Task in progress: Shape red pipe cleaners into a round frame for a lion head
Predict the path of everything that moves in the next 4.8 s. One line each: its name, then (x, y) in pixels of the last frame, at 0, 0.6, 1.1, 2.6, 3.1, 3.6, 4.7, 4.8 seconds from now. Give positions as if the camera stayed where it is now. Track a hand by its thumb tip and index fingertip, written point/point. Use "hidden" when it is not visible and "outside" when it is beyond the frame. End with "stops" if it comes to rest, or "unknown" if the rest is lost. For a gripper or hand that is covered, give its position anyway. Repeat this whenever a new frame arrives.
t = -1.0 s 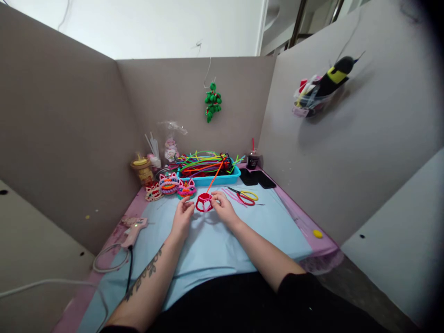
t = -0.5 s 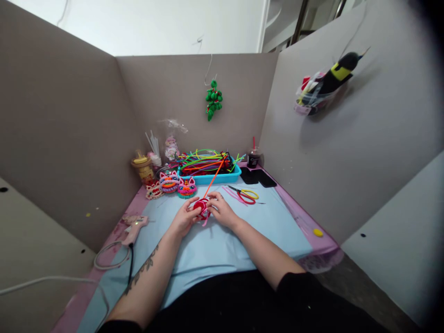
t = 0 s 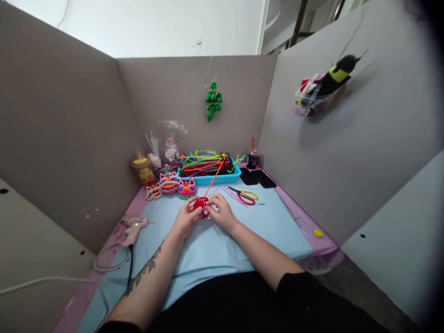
left hand: (203, 208)/(198, 198) (199, 205)/(192, 196) (199, 205)/(191, 196) (205, 210)/(199, 199) (203, 210)/(200, 198) (204, 209)/(198, 198) (207, 213)/(205, 205) (207, 213)/(205, 205)

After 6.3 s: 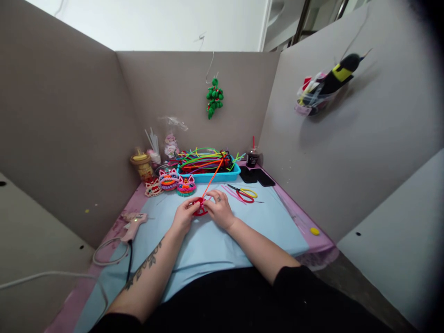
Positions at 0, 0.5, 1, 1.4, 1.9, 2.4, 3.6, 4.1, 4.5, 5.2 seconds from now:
red pipe cleaner frame with pink strand: (200, 206) (199, 208) (200, 205) (201, 206) (202, 204) (201, 203) (204, 199) (198, 197) (200, 199) (200, 200)
left hand: (201, 203)/(200, 198) (202, 205)/(201, 201) (203, 207)/(199, 198) (205, 210)/(201, 200) (205, 208)/(201, 197) (205, 208)/(201, 197) (202, 204)/(198, 201) (201, 205)/(201, 205) (202, 209)/(204, 208) (201, 209)/(202, 211)
right hand: (206, 206)/(202, 206) (204, 208)/(202, 208) (207, 204)/(206, 203) (209, 203)/(208, 202) (208, 203)/(207, 205) (208, 202)/(207, 205) (211, 198)/(210, 201) (208, 203)/(205, 200) (207, 207)/(201, 206) (206, 208)/(203, 207)

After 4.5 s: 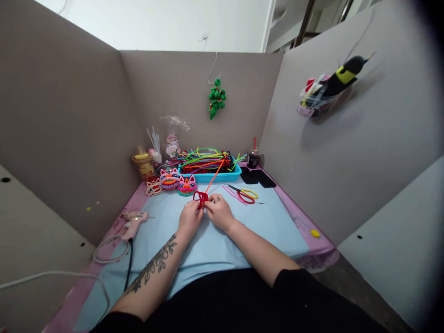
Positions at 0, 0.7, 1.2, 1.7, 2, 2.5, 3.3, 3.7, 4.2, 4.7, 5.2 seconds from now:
left hand: (202, 208)/(205, 208) (202, 209)/(203, 211) (202, 207)/(203, 209) (200, 201)/(200, 200) (202, 202)/(203, 202) (202, 203)/(200, 200) (199, 201)/(196, 195) stops
right hand: (207, 207)/(202, 206) (207, 208)/(203, 207) (208, 206)/(203, 203) (206, 202)/(205, 202) (209, 199)/(208, 201) (210, 199)/(209, 202) (209, 203)/(205, 200) (211, 201)/(208, 201) stops

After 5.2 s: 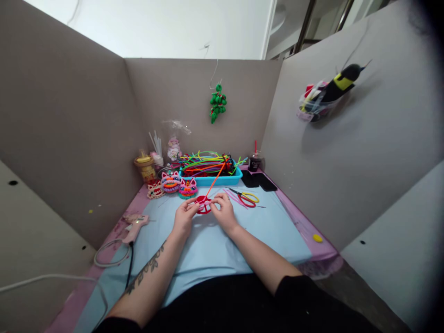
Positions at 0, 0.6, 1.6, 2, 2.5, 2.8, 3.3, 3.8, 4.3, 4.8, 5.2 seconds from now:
red pipe cleaner frame with pink strand: (203, 204) (203, 205) (198, 202) (200, 204) (202, 203) (203, 203) (203, 208) (201, 203) (201, 205) (206, 207) (207, 218)
left hand: (199, 205)/(197, 199) (201, 205)/(199, 200) (197, 203)/(191, 199) (201, 205)/(196, 200) (205, 208)/(200, 202) (206, 209)/(201, 202) (206, 213)/(208, 206) (203, 208)/(203, 203) (205, 209)/(205, 206) (205, 208)/(204, 207) (204, 213)/(205, 209)
right hand: (213, 204)/(210, 204) (210, 206)/(205, 208) (206, 215)/(203, 216) (206, 207)/(206, 206) (208, 207)/(208, 210) (209, 206)/(207, 207) (211, 210)/(205, 209) (208, 207)/(205, 204) (210, 207)/(207, 206) (211, 207)/(210, 199) (209, 215)/(206, 210)

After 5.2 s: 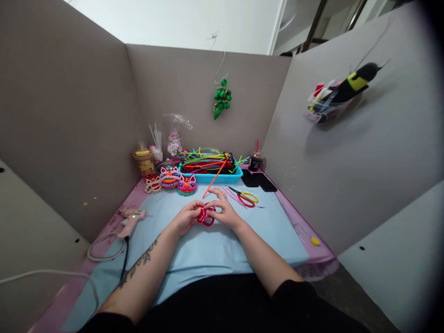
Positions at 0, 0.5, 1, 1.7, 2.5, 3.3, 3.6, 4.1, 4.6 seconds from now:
red pipe cleaner frame with pink strand: (205, 216) (205, 217) (201, 200) (201, 200) (201, 200) (203, 205) (203, 202) (203, 204) (201, 200)
left hand: (203, 210)/(204, 206) (205, 212)/(206, 209) (202, 204)/(200, 200) (204, 206)/(203, 202) (206, 207)/(204, 202) (208, 213)/(210, 208) (203, 206)/(200, 196) (204, 206)/(201, 197) (201, 203)/(197, 195)
right hand: (208, 212)/(204, 208) (206, 212)/(204, 209) (208, 203)/(208, 203) (207, 202)/(208, 204) (208, 200)/(209, 199) (207, 203)/(205, 204) (212, 199)/(210, 199) (208, 201)/(208, 203) (208, 203)/(206, 200)

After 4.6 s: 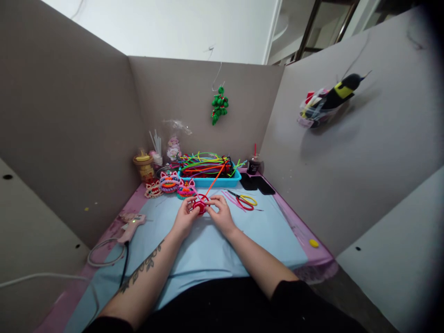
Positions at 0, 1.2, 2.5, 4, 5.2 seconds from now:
red pipe cleaner frame with pink strand: (201, 203) (204, 206) (207, 213) (201, 205) (203, 207)
left hand: (201, 207)/(196, 199) (203, 211)/(204, 203) (202, 210)/(199, 199) (200, 207)/(200, 199) (202, 208)/(200, 205)

